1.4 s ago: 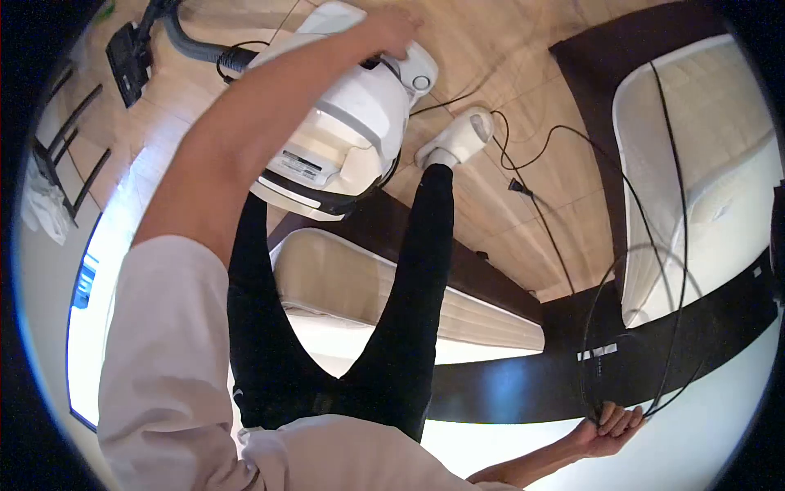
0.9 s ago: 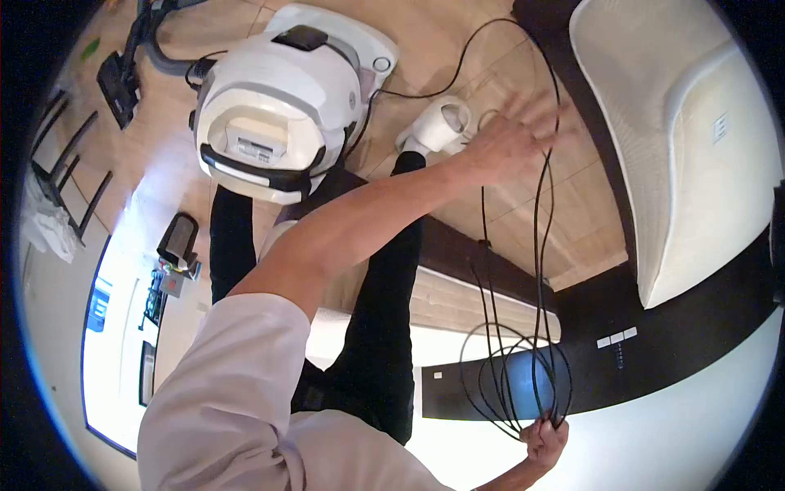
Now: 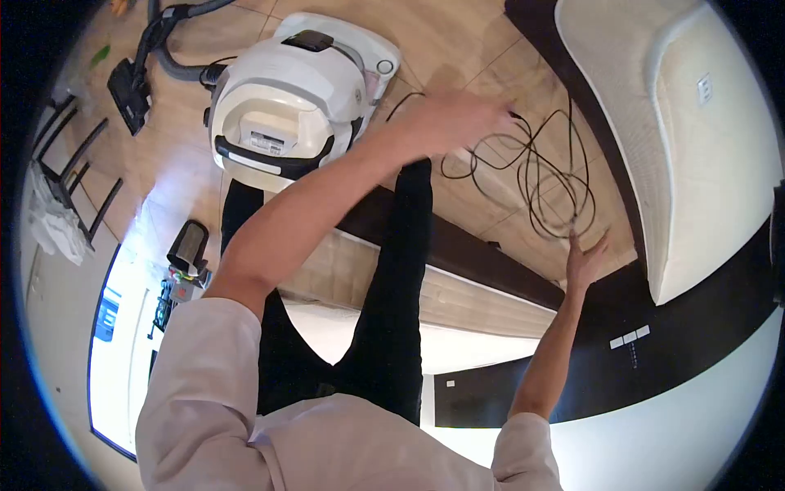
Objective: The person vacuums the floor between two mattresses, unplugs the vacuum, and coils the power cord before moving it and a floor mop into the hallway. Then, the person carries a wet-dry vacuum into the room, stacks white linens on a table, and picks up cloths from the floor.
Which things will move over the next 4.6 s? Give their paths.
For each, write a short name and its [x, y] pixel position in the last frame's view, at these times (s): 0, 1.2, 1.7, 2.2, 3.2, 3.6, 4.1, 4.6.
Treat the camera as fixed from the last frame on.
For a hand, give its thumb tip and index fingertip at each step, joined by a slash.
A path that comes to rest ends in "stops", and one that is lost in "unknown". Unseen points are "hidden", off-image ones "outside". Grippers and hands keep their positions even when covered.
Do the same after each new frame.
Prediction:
black power cord: [546, 178] [506, 451] outside [154, 339] [118, 357] [112, 370] [77, 302] [174, 484]
left hand: [506, 125]/[501, 109] [221, 470]/[229, 463] outside/[193, 452] [108, 367]/[111, 325] [96, 401]/[85, 360] [93, 406]/[99, 367] [66, 284]/[81, 301] outside/[140, 469]
right hand: [577, 230]/[607, 225] [446, 409]/[474, 399] outside/[241, 487] [239, 440]/[250, 416] [492, 487]/[534, 461] [190, 406]/[200, 388] [566, 354]/[572, 330] outside

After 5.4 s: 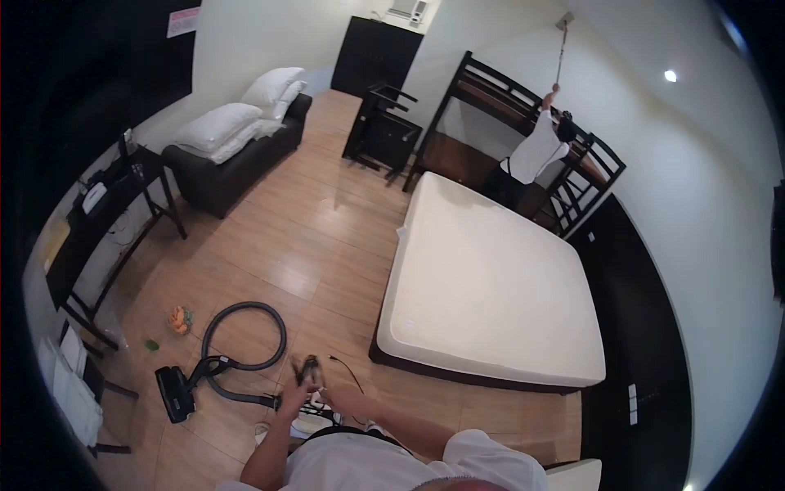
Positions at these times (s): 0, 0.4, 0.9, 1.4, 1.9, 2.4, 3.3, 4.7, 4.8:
black power cord: [314, 381] [309, 398] [284, 400] [277, 403] [280, 404] [274, 403] [275, 405] [269, 397] [271, 397]
left hand: [308, 374]/[312, 380] [307, 387]/[305, 397] [283, 381]/[286, 387] [280, 385]/[283, 390] [278, 388]/[284, 394] [276, 390]/[280, 395] [276, 391]/[280, 395] [280, 395]/[280, 402] unknown
right hand: [328, 399]/[329, 395] [404, 203]/[408, 199] [424, 121]/[427, 104] [424, 111]/[431, 89] [456, 130]/[456, 120] [460, 128]/[464, 114] [457, 106]/[461, 92] unknown

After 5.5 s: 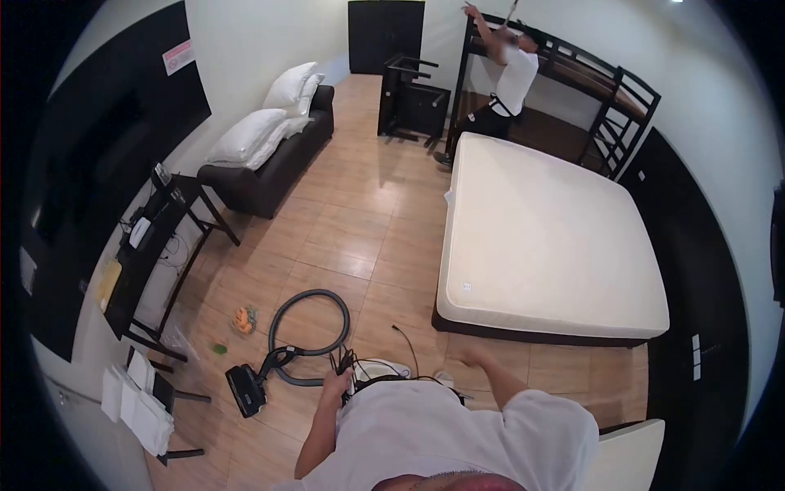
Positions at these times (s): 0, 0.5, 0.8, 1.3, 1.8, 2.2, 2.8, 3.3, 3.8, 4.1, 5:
right hand: [457, 355]/[460, 353] [463, 388]/[466, 393] [437, 308]/[442, 312] [425, 161]/[430, 141] [450, 29]/[443, 4] [456, 18]/outside [456, 28]/[457, 31] [419, 5]/outside [461, 352]/[463, 354] [461, 375]/[463, 378] outside

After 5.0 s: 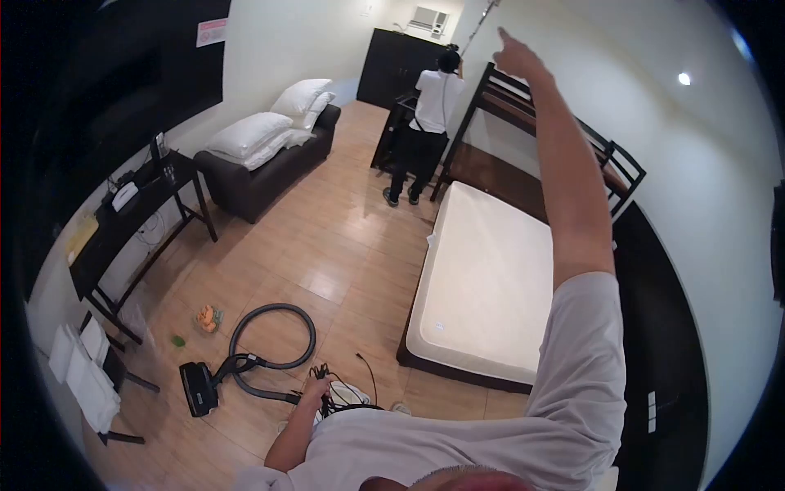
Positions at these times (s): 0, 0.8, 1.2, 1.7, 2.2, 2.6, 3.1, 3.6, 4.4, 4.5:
black power cord: [326, 384] [328, 379] [326, 377] [336, 386] [335, 403] [315, 416] [334, 410] [318, 416] [335, 406] [338, 406]
left hand: [328, 374]/[332, 378] [330, 372]/[334, 376] [332, 371]/[333, 376] [338, 375]/[334, 380] [339, 411]/[334, 419] [305, 400]/[307, 410] [349, 405]/[353, 412] [305, 402]/[307, 405] [313, 405]/[306, 406] [316, 406]/[311, 408]
right hand: [499, 51]/[502, 23] [515, 60]/[515, 31] [520, 69]/[519, 37] [484, 98]/[475, 87] [375, 402]/[357, 387] [376, 419]/[374, 417] [387, 423]/[383, 420] [390, 384]/[391, 383] [380, 368]/[385, 370] [369, 372]/[373, 374]

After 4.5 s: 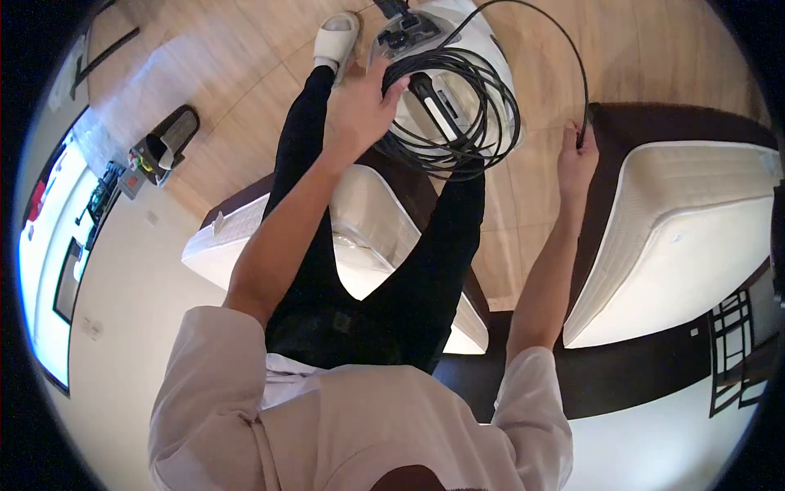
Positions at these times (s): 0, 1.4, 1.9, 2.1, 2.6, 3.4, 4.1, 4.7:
black power cord: [449, 110] [450, 103] [476, 169] [541, 244] [577, 203] [554, 186] [539, 142] [529, 148]
left hand: [403, 79]/[388, 68] [413, 66]/[406, 44] [427, 152]/[422, 110] [427, 186]/[427, 160] [367, 77]/[358, 76] [507, 90]/[514, 79] [495, 209]/[502, 201] [405, 146]/[402, 131]
right hand: [569, 124]/[567, 127] [479, 62]/[499, 55] [506, 212]/[518, 197] [568, 293]/[577, 280] [604, 215]/[606, 213] [562, 189]/[580, 177] [514, 199]/[520, 171] [510, 217]/[515, 214]

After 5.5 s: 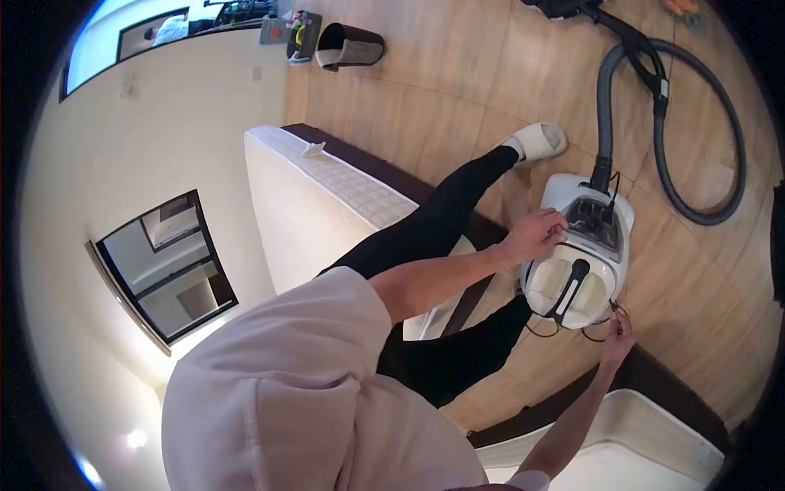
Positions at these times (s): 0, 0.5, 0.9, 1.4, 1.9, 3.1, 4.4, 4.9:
black power cord: [601, 322] [597, 330] [590, 344] [586, 345] [596, 336] [586, 371] [575, 354] [584, 383]
left hand: [563, 235]/[564, 226] [544, 375]/[558, 375] [511, 345]/[515, 340] [539, 242]/[535, 235] [559, 243]/[556, 239] [517, 324]/[512, 318] [525, 376]/[543, 372] [525, 273]/[524, 271]
right hand: [613, 315]/[613, 313] [495, 422]/[500, 421] [515, 453]/[516, 455] [631, 289]/[635, 289] [571, 369]/[571, 372] [519, 482]/[514, 484] [429, 451]/[425, 455] [562, 449]/[559, 442]

